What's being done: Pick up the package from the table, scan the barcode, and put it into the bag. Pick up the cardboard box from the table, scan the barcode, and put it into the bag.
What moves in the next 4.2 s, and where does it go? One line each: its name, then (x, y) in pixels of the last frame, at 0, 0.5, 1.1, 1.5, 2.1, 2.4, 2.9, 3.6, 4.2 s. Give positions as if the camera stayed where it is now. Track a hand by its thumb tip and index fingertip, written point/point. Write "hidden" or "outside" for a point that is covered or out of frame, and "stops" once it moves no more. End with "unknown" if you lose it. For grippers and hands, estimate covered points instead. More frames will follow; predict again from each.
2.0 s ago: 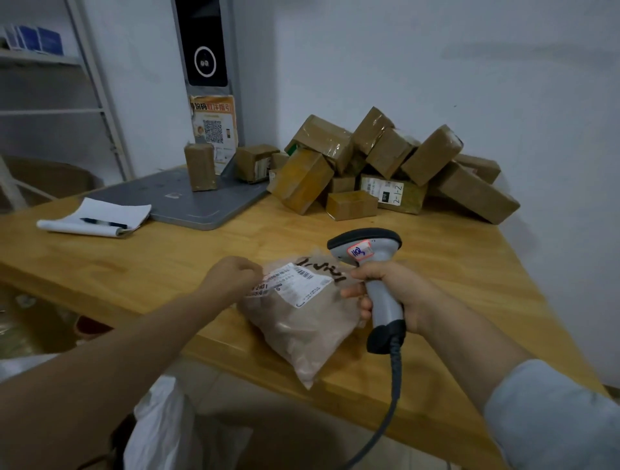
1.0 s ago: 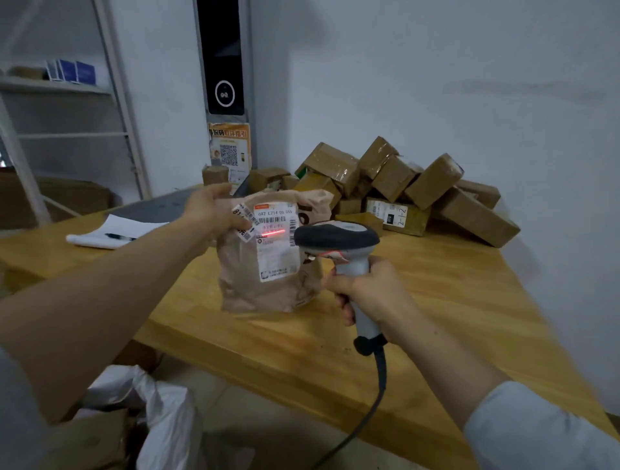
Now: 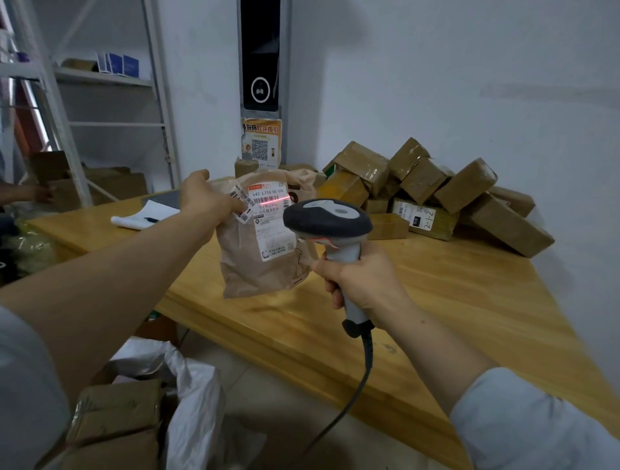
gray barcode scanner: (341, 250) (300, 254) (169, 337) (157, 353) (205, 328) (322, 245) (411, 185) (407, 201) (378, 234)
beige plastic mailer package: (266, 235) (234, 239) (34, 370) (29, 364) outside stops
yellow-taped cardboard box: (343, 189) (343, 189) (343, 189) (343, 189) (343, 189) (343, 189) (339, 197) (341, 215) (326, 255)
left hand: (248, 204)/(204, 172) (208, 208)/(165, 178) outside outside (118, 332)/(108, 340) (246, 263)/(233, 261) (342, 211)/(325, 196) (347, 221)/(318, 202) (320, 240)/(307, 251)
right hand: (315, 263)/(323, 268) (270, 266)/(279, 271) (142, 358)/(151, 361) (125, 380)/(135, 382) (171, 349)/(179, 354) (296, 233)/(289, 256) (401, 176)/(395, 183) (393, 198)/(384, 207) (358, 237)/(360, 239)

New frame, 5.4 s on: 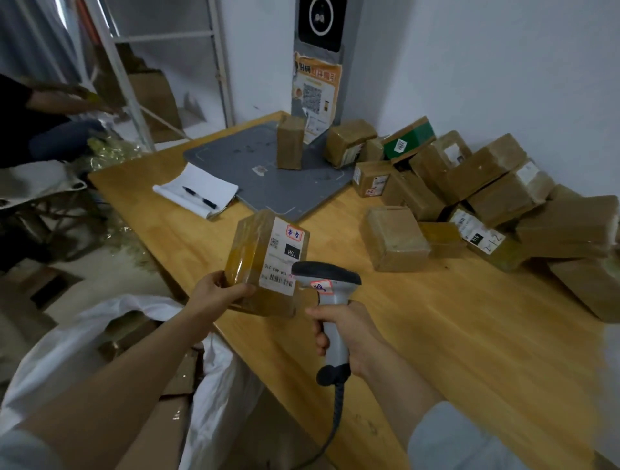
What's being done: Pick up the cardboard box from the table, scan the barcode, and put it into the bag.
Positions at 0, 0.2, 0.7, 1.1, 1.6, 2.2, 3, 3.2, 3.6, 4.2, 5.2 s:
gray barcode scanner: (331, 302) (328, 300) (307, 302) (280, 311) (257, 314) (233, 318) (222, 305) (280, 291) (425, 285) (478, 302) (444, 329)
yellow-taped cardboard box: (266, 264) (253, 261) (217, 280) (199, 287) (174, 297) (83, 343) (22, 370) stops
tan clear-taped cardboard box: (394, 238) (394, 238) (394, 238) (394, 238) (394, 238) (394, 238) (394, 238) (394, 238) (394, 238) (383, 236) (377, 291)
left hand: (259, 290)/(245, 282) (237, 270)/(217, 267) (234, 225)/(189, 211) (229, 231)/(191, 220) (206, 234)/(170, 224) (104, 303)/(66, 316) (146, 321)/(125, 321) (208, 281)/(196, 261) (361, 257)/(352, 234) (429, 257)/(415, 245) (403, 313)/(362, 259)
right hand: (305, 313)/(313, 316) (299, 313)/(309, 315) (299, 330)/(303, 325) (282, 341)/(281, 325) (263, 346)/(258, 328) (220, 346)/(225, 338) (198, 326)/(203, 322) (250, 303)/(257, 301) (392, 286)/(397, 286) (452, 298)/(455, 296) (416, 325)/(422, 327)

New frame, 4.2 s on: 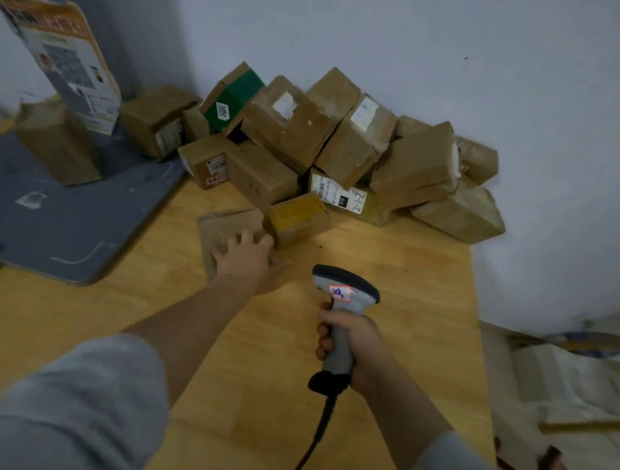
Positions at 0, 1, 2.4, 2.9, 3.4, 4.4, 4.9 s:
gray barcode scanner: (343, 310) (303, 383) (187, 403) (151, 413) outside outside (111, 397)
tan clear-taped cardboard box: (232, 242) (230, 335) (140, 311) (116, 318) outside outside hidden
left hand: (287, 257)/(270, 243) (256, 369)/(188, 307) (112, 381)/(94, 345) (84, 390)/(65, 354) outside outside (34, 391)/(11, 347)
right hand: (313, 317)/(316, 314) (269, 391)/(277, 391) (151, 432)/(156, 451) (113, 445)/(120, 466) outside outside (69, 422)/(72, 429)

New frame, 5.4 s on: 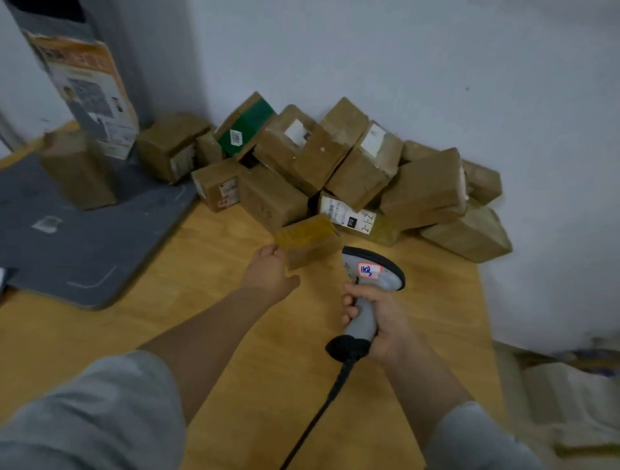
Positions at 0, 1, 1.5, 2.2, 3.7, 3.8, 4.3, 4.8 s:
gray barcode scanner: (368, 291) (357, 358) (351, 391) (268, 393) outside outside outside outside
small yellow-sided cardboard box: (308, 241) (286, 323) (267, 314) (206, 315) outside outside outside outside
left hand: (295, 276)/(281, 247) (272, 319)/(257, 307) (260, 352)/(249, 333) (200, 362)/(180, 333) outside outside outside outside
right hand: (335, 290)/(343, 293) (325, 363)/(330, 361) (315, 410)/(321, 398) (227, 421)/(240, 430) outside outside outside outside

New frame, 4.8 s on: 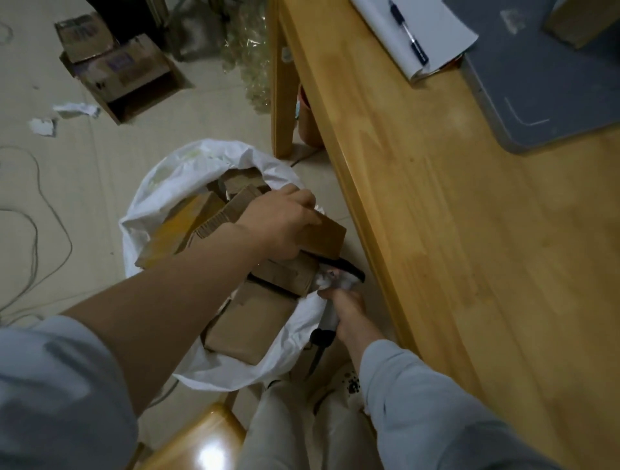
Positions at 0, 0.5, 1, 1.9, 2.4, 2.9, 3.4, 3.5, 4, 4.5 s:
gray barcode scanner: (337, 284) (342, 295) (338, 287) (353, 291) (325, 261) (314, 228) (303, 193) (308, 175) (286, 236) (307, 159)
small yellow-sided cardboard box: (318, 235) (296, 255) (299, 239) (312, 276) (257, 268) stops
white woven sack: (225, 264) (225, 264) (225, 264) (225, 264) (236, 265) (237, 260) (211, 239) (206, 225) (197, 262) (200, 217)
left hand: (302, 240)/(327, 211) (304, 250)/(319, 234) (294, 282)/(307, 238) (294, 294)/(308, 280) (155, 292)/(154, 291) (154, 284)/(142, 299) (99, 216)/(98, 217) (78, 187)/(79, 179) (92, 225)/(83, 231) (38, 74)/(56, 79)
right hand: (314, 288)/(330, 294) (319, 306)/(335, 305) (317, 299)/(333, 294) (330, 301)/(345, 296) (314, 293)/(328, 285) (295, 248)/(317, 239) (300, 221)/(302, 214) (302, 205)/(306, 197) (270, 258)/(293, 245) (287, 184)/(305, 169)

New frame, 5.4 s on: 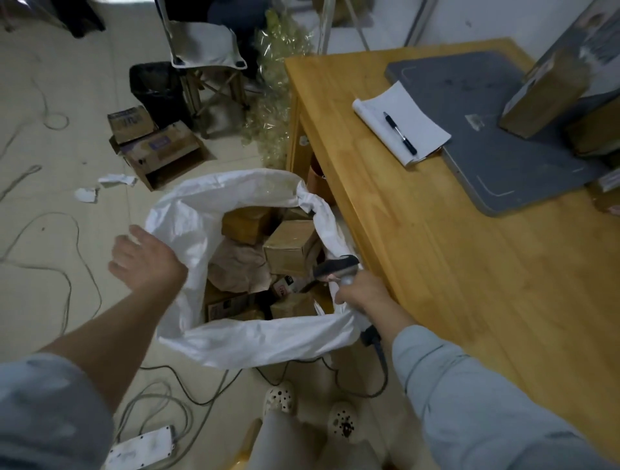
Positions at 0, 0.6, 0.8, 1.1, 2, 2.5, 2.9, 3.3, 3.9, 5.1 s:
gray barcode scanner: (341, 276) (358, 283) (373, 284) (459, 307) outside outside outside outside outside (505, 302)
brown cardboard box with white label: hidden hidden hidden outside outside outside outside outside outside (355, 303)
white woven sack: (254, 269) (260, 261) (257, 261) (270, 256) stops
left hand: (170, 267)/(131, 234) (301, 325)/(291, 292) (313, 306)/(303, 286) (406, 261)/(387, 245) outside outside outside outside outside/(610, 257) (347, 261)/(317, 233)
right hand: (337, 296)/(348, 284) (348, 298)/(357, 295) (359, 299)/(365, 303) (425, 299)/(421, 313) outside outside outside outside outside (465, 302)/(472, 305)

